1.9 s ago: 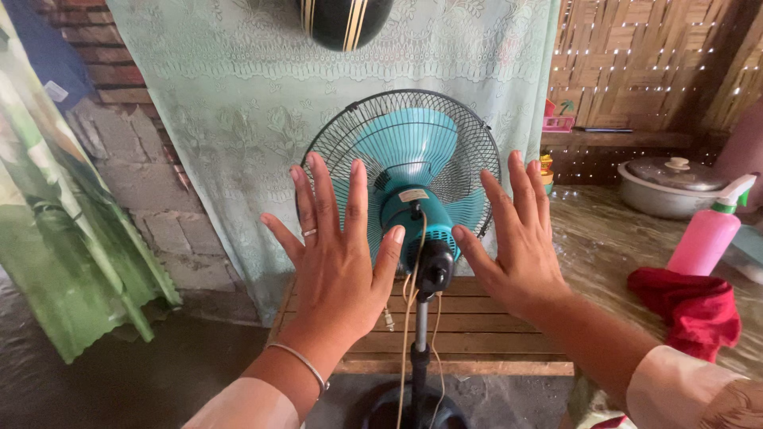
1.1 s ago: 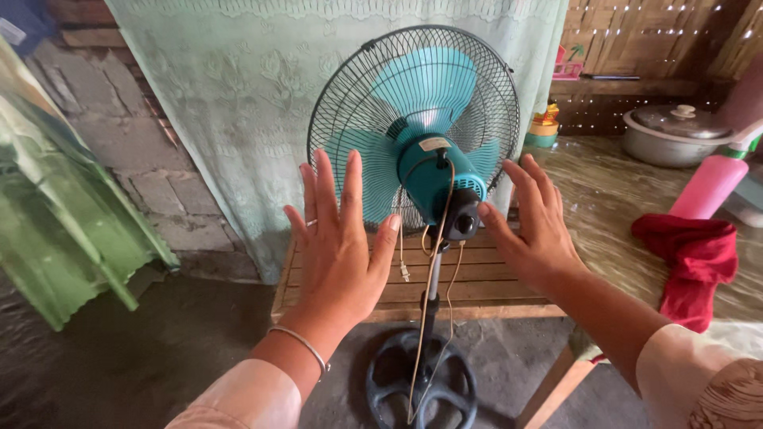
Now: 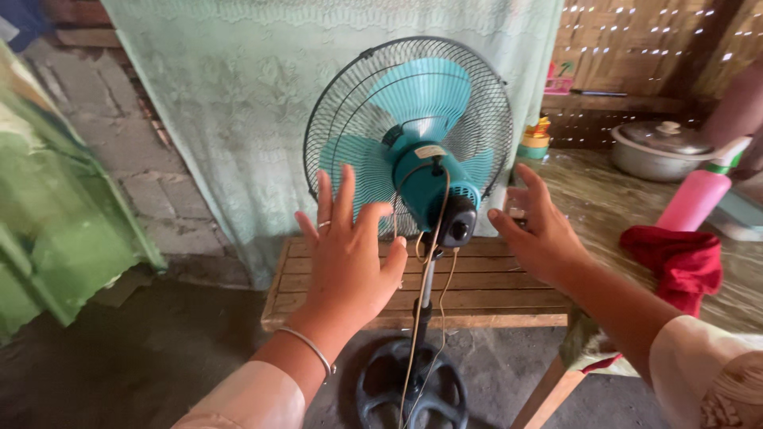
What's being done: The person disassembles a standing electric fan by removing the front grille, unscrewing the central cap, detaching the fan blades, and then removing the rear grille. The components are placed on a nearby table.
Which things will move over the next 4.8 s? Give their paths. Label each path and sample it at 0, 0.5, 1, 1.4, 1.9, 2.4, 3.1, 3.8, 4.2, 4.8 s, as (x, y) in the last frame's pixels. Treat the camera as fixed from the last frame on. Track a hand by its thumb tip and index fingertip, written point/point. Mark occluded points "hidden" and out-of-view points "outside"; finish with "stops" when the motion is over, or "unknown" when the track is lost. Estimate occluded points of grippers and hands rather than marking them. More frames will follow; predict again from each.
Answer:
teal and black standing fan: (426, 197) (426, 197) (426, 197) (426, 197) (462, 210) (435, 198) (429, 183) (414, 185) (385, 208) (357, 208)
left hand: (399, 242)/(386, 211) (409, 251)/(402, 233) (395, 292)/(382, 275) (388, 312)/(373, 295) (409, 252)/(397, 232) (348, 218)/(347, 201) (318, 217)/(315, 196) (370, 212)/(346, 182) (375, 248)/(370, 247) (345, 222)/(354, 222)
right hand: (493, 214)/(524, 166) (477, 242)/(479, 211) (448, 269)/(437, 252) (440, 267)/(431, 254) (438, 277)/(429, 269) (418, 265)/(417, 265) (393, 244)/(401, 243) (395, 312)/(416, 279) (464, 321)/(479, 301) (488, 190)/(477, 167)

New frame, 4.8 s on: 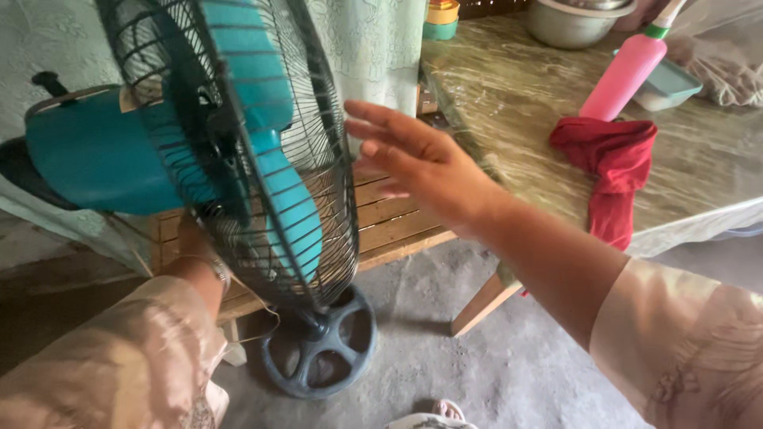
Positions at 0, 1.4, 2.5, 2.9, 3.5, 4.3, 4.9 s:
teal and black standing fan: (221, 173) (244, 168) (292, 186) (309, 193) (288, 196) (245, 174) (201, 162)
left hand: (211, 195)/(227, 189) (268, 178)/(286, 188) (103, 65)/(209, 84) (72, 99)/(130, 198) (61, 101)/(138, 169) (40, 136)/(71, 142) (241, 184)/(244, 173)
right hand: (371, 147)/(355, 105) (323, 212)/(344, 190) (377, 201)/(391, 199) (405, 237)/(401, 226) (407, 258)/(398, 252) (359, 74)/(356, 25) (306, 91)/(323, 51)

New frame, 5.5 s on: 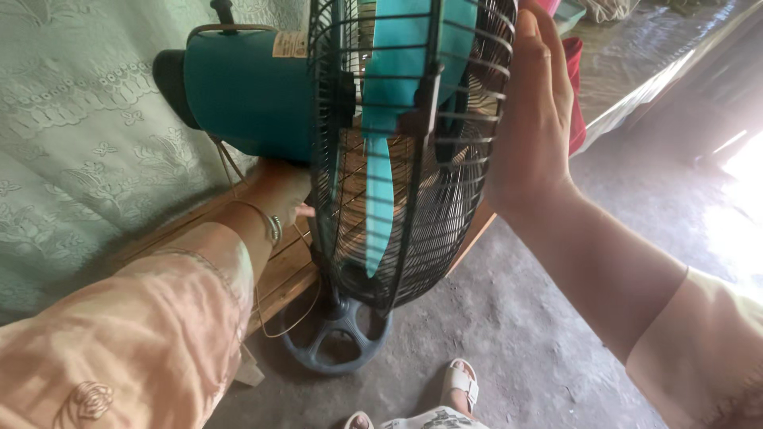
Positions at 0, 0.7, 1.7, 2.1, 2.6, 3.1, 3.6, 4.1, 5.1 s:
teal and black standing fan: (358, 137) (333, 151) (290, 183) (288, 189) (276, 174) (282, 152) (285, 138) (287, 134) (259, 148)
left hand: (325, 164)/(319, 161) (306, 157)/(314, 163) (198, 197)/outside (228, 224)/outside (164, 223)/outside (245, 139)/outside (245, 133)/outside (252, 126)/outside (262, 133)/outside
right hand: (536, 33)/(493, 11) (470, 104)/(484, 73) (390, 247)/(352, 208) (447, 245)/(423, 212) (450, 233)/(433, 222) outside outside (358, 38)/(349, 66) (351, 61)/(353, 84)

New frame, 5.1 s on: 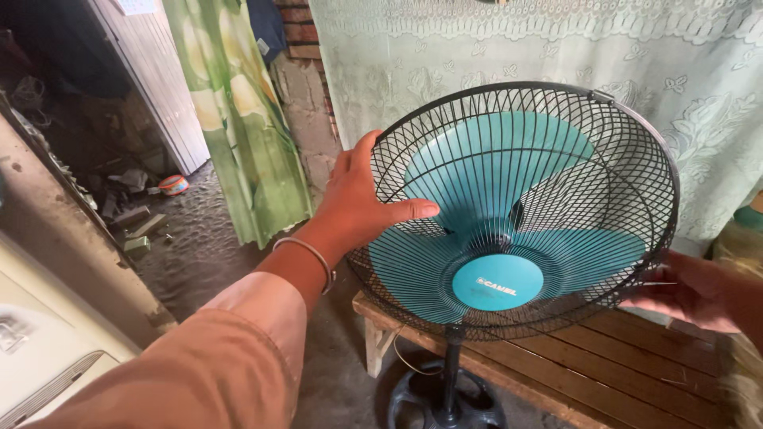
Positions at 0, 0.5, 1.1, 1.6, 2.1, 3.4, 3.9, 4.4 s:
teal and black standing fan: (489, 244) (486, 244) (487, 245) (486, 246) (483, 247) (497, 252) stops
left hand: (434, 215)/(372, 130) (428, 214)/(369, 131) (425, 215)/(368, 130) (430, 216)/(370, 129) (427, 218)/(365, 133) (441, 221)/(377, 134) (425, 206)/(383, 144) (366, 159)/(365, 181)
right hand: (648, 253)/(635, 271) (647, 255)/(630, 280) (648, 253)/(630, 273) (643, 259)/(625, 277) (637, 260)/(623, 273) (700, 195)/(708, 173) (463, 176)/(514, 75) (468, 185)/(517, 85)

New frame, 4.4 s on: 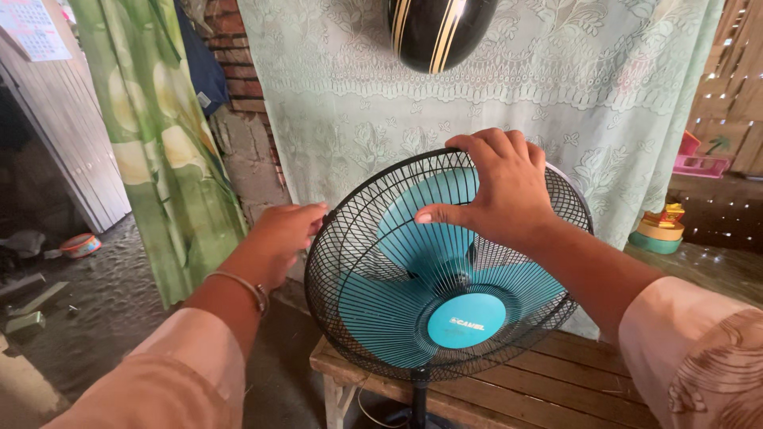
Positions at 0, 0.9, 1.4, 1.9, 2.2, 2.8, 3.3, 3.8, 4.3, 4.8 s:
teal and black standing fan: (451, 286) (440, 284) (436, 286) (440, 284) (448, 282) (440, 283) (433, 278) (437, 279) (444, 273) (449, 273)
left hand: (324, 206)/(323, 227) (353, 223)/(316, 230) (351, 221)/(298, 214) (358, 215)/(340, 205) (402, 284)/(330, 204) (387, 278)/(321, 208) (376, 278)/(316, 212) (374, 294)/(287, 235) (385, 278)/(284, 216) (387, 287)/(286, 223)
right hand: (419, 225)/(451, 142) (420, 230)/(446, 144) (417, 231)/(444, 145) (418, 226)/(452, 142) (426, 223)/(462, 140) (432, 235)/(467, 159) (449, 310)/(455, 245) (521, 380)/(516, 329) (574, 338)/(549, 346) (552, 327)/(516, 334)

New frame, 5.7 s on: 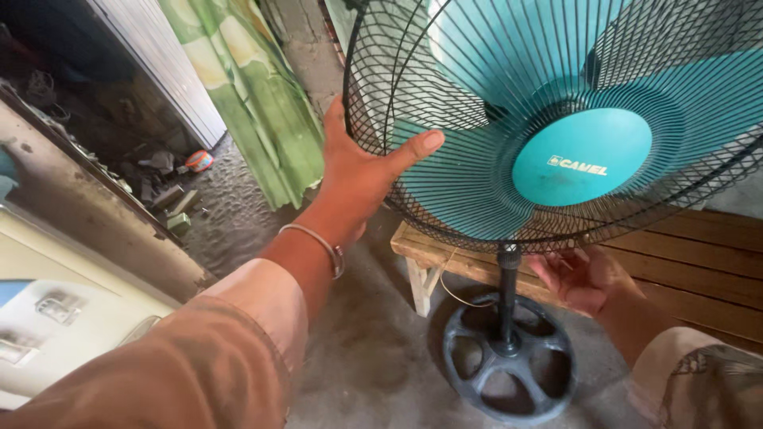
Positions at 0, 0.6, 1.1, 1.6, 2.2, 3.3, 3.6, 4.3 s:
teal and black standing fan: (542, 131) (553, 127) (548, 145) (525, 177) (517, 172) stops
left hand: (433, 141)/(365, 89) (423, 133)/(357, 100) (430, 167)/(359, 117) (348, 195)/(344, 180) (364, 215)/(382, 241) (365, 214)/(361, 235) (354, 213)/(382, 221) (381, 113)/(320, 92)
right hand: (585, 240)/(554, 248) (587, 242)/(567, 238) (585, 270)/(568, 270) (710, 201)/outside (631, 128)/outside (630, 124)/outside (626, 123)/outside (627, 124)/outside

